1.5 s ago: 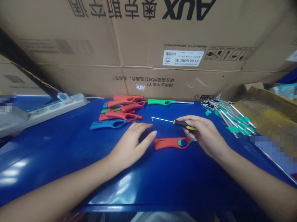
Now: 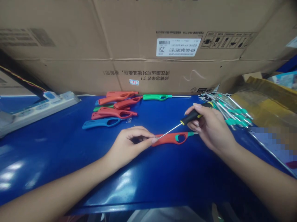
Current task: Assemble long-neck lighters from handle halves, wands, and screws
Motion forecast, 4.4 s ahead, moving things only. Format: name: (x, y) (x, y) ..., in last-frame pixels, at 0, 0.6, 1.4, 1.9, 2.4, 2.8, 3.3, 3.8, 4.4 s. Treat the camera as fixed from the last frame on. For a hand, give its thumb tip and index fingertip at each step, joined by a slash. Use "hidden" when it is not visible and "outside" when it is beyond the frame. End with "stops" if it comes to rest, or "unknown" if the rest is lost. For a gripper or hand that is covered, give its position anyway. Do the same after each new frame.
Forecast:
black and yellow screwdriver: (187, 120) (186, 120) (184, 123) (183, 123) (181, 124) (172, 112) (173, 120) (176, 119) (175, 121)
small silver screw: (155, 141) (156, 140) (155, 140) (154, 139) (154, 140) (153, 141) (154, 146) (155, 143) (156, 147)
left hand: (157, 140)/(157, 142) (159, 144)/(159, 144) (157, 143)/(157, 144) (157, 141)/(156, 142) (157, 142)/(157, 143) (157, 143)/(156, 144) (159, 148)/(159, 148) (159, 152)/(159, 133) (160, 155)/(164, 142)
right hand: (191, 102)/(187, 115) (190, 104)/(186, 115) (189, 108)/(188, 115) (190, 107)/(188, 115) (184, 113)/(184, 110) (169, 119)/(176, 88) (167, 129)/(177, 100) (170, 128)/(179, 99) (168, 133)/(174, 103)

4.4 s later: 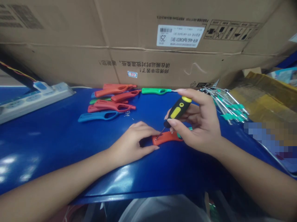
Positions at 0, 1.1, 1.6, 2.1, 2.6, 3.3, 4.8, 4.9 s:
black and yellow screwdriver: (175, 113) (173, 121) (190, 117) (187, 119) (190, 121) (188, 118) (189, 118) (194, 119)
red long-neck lighter with green trigger: (171, 136) (175, 141) (187, 136) (185, 136) (185, 137) (186, 136) (184, 137) (183, 137)
left hand: (159, 148)/(162, 135) (164, 152)/(168, 141) (172, 146)/(178, 136) (172, 146)/(177, 137) (172, 146)/(178, 140) stops
right hand: (168, 125)/(176, 93) (170, 129)/(163, 104) (190, 112)/(178, 95) (186, 113)/(174, 97) (190, 121)/(174, 105) (190, 117)/(174, 102) (194, 119)/(176, 105) (188, 123)/(180, 109)

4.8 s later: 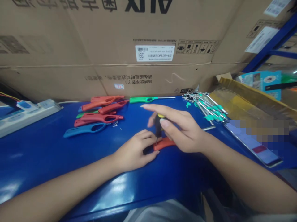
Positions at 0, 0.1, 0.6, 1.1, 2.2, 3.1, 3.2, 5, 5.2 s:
black and yellow screwdriver: (158, 125) (162, 126) (159, 125) (159, 126) (153, 131) (190, 105) (188, 110) hidden hidden
red long-neck lighter with green trigger: (168, 142) (167, 142) (168, 140) (167, 140) (164, 142) (158, 136) (157, 136) (144, 102) (144, 102)
left hand: (158, 151)/(162, 146) (158, 151)/(162, 145) (158, 151)/(163, 143) (159, 150)/(162, 142) (159, 150)/(160, 146) (148, 141)/(151, 135) (148, 141)/(152, 134) (139, 107)/(138, 101) (136, 104)/(134, 98)
right hand: (162, 126)/(147, 115) (157, 130)/(151, 118) (163, 124)/(149, 114) (156, 127)/(148, 117) (152, 136)/(141, 124) (186, 106)/(182, 104) (186, 111)/(181, 107) (178, 114)/(176, 103) (173, 119)/(168, 110)

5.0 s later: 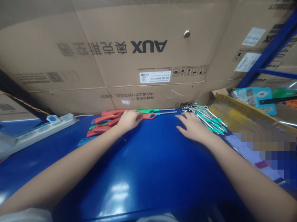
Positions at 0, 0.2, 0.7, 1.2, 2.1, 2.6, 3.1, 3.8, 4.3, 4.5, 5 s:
red lighter handle half: (106, 118) (106, 118) (111, 114) (111, 114) (156, 145) (155, 146) (156, 144) (158, 156) (157, 153) stops
red lighter handle half: hidden hidden hidden hidden (156, 147) (155, 142) (157, 138) (154, 139) (155, 137) (173, 125) (169, 128)
left hand: (142, 120)/(142, 114) (140, 117)/(138, 112) (113, 117)/(111, 113) (109, 116)/(108, 114) (148, 152)/(152, 142) (148, 151)/(152, 140) (147, 149)/(150, 137) (147, 146)/(150, 140) (145, 148)/(152, 145) (147, 150)/(153, 145) (150, 156)/(155, 148)
right hand: (178, 127)/(176, 116) (173, 131)/(169, 123) (171, 134)/(168, 127) (171, 134)/(167, 126) (166, 149)/(163, 143) (164, 144)/(164, 144) (169, 133)/(165, 134) (167, 148)/(164, 141) (168, 138)/(168, 136) (183, 118)/(183, 119) (179, 128)/(177, 129)

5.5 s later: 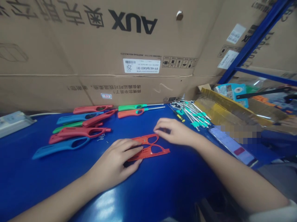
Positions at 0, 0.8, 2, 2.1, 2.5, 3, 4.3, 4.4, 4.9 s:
red lighter handle half: (146, 153) (144, 154) (132, 158) (132, 159) (130, 163) (132, 158) stops
red lighter handle half: (143, 140) (134, 144) stops
metal lighter wand with white wires: hidden (191, 110) (157, 136) (157, 137) (151, 151) (145, 159) (147, 163) (148, 164) (156, 148)
left hand: (139, 159)/(145, 149) (138, 159)/(142, 153) (128, 165)/(128, 157) (128, 161)/(123, 157) (134, 164)/(136, 151) (136, 166)/(138, 160) (137, 171)/(142, 168) (138, 173)/(143, 169) (138, 167)/(142, 153)
right hand: (157, 131)/(156, 132) (185, 112)/(188, 109) (152, 140)/(154, 140) (151, 142)/(152, 141) (148, 156)/(147, 153) (145, 163)/(142, 161) (144, 169)/(145, 166) (142, 174)/(149, 168) (153, 151)/(163, 151)

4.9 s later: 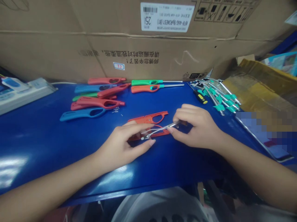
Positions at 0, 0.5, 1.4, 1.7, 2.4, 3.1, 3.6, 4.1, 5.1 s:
metal lighter wand with white wires: (173, 125) (174, 124) (173, 128) (173, 128) (173, 130) (172, 134) (173, 135) (175, 129) (168, 130)
left hand: (152, 141)/(156, 128) (149, 136)/(155, 126) (145, 134)/(151, 130) (145, 133)/(150, 129) (146, 132)/(150, 130) (147, 132)/(151, 130) (147, 133)/(153, 131) (148, 132)/(152, 129) (145, 132)/(148, 131)
right hand: (168, 128)/(180, 129) (168, 126)/(181, 128) (170, 133)/(176, 130) (167, 132)/(174, 130) (172, 129)/(178, 132) (175, 131)/(180, 138) (177, 132)/(182, 139) (171, 132)/(171, 131) (165, 133)/(159, 134)

